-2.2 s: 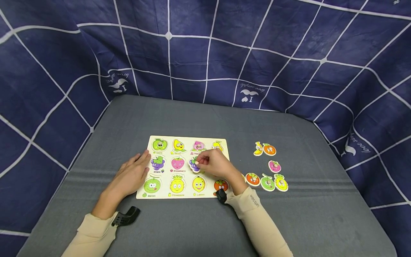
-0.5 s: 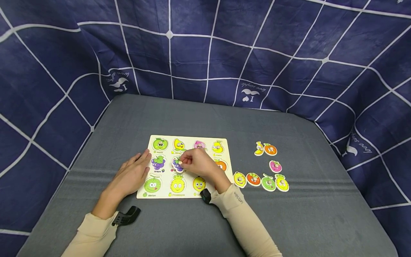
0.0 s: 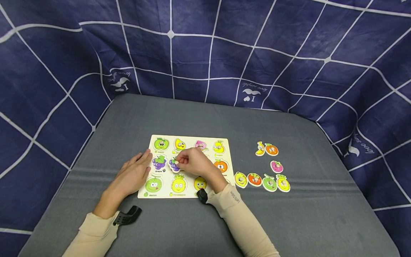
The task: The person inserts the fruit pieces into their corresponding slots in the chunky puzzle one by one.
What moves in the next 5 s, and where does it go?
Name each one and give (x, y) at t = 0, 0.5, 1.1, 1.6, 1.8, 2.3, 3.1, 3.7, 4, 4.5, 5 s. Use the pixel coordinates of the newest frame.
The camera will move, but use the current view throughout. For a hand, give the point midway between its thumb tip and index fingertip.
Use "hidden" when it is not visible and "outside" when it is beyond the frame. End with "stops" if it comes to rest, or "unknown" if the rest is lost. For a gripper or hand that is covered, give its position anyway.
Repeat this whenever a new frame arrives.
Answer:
purple grape puzzle piece: (175, 165) (169, 164) (163, 163) (159, 163) stops
right hand: (173, 166) (167, 166) (162, 163) (159, 163) (157, 163) (156, 163) (156, 164) (161, 162) (166, 160) (171, 159) (182, 156)

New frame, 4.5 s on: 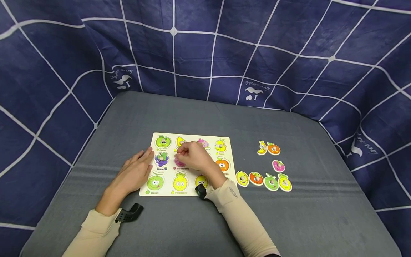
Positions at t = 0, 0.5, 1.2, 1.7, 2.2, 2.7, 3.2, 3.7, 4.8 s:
right hand: (173, 157) (184, 155) (198, 155) (208, 155) (218, 156) (233, 155) (246, 154) (257, 155) (277, 161)

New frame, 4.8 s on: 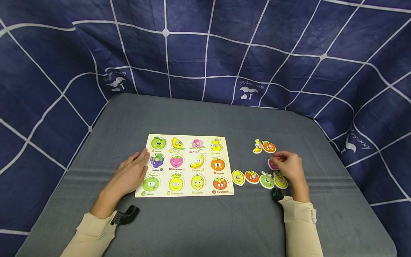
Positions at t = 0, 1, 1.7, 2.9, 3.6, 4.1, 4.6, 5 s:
pink strawberry puzzle piece: (273, 164) (273, 165) (272, 163) (259, 161) (250, 160) (241, 160) (233, 160) (228, 159)
right hand: (272, 159) (276, 166) (275, 165) (260, 162) (251, 162) (242, 161) (234, 161) (228, 160)

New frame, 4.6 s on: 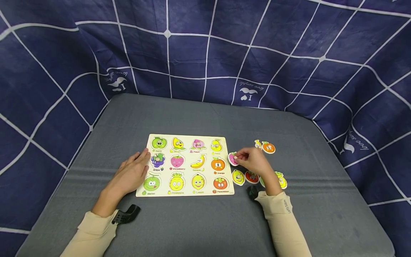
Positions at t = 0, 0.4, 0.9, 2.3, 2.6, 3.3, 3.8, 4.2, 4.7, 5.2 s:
pink strawberry puzzle piece: (234, 159) (229, 159) (224, 159) (206, 159) (203, 159) (193, 160) (188, 160) (184, 160) (178, 161) (177, 161)
right hand: (234, 161) (228, 160) (223, 159) (205, 159) (201, 159) (192, 161) (186, 162) (182, 162) (177, 162) (174, 163)

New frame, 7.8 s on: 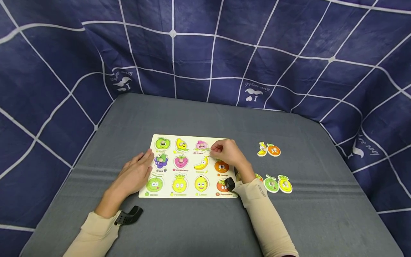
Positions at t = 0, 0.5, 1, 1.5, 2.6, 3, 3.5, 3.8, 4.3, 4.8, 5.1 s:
yellow banana puzzle piece: (263, 150) (263, 150) (263, 150) (263, 150) (263, 150) (263, 150) (262, 148) (262, 148) (259, 146) (254, 144) (251, 145)
right hand: (209, 153) (218, 151) (227, 147) (240, 144) (264, 146) (265, 150) (264, 151) (265, 151) (262, 148) (257, 146) (254, 147)

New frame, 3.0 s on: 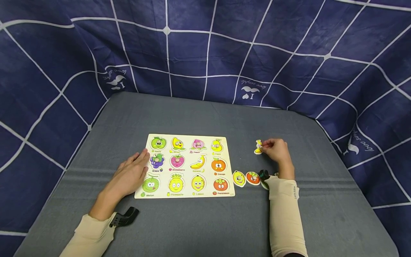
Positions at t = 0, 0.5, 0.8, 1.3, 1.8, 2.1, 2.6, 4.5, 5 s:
yellow banana puzzle piece: (259, 147) (259, 147) (259, 146) (256, 145) (251, 142) (248, 143) (241, 145) (213, 157) (207, 160)
right hand: (262, 148) (261, 149) (261, 149) (258, 147) (253, 145) (250, 145) (243, 147) (216, 158) (209, 162)

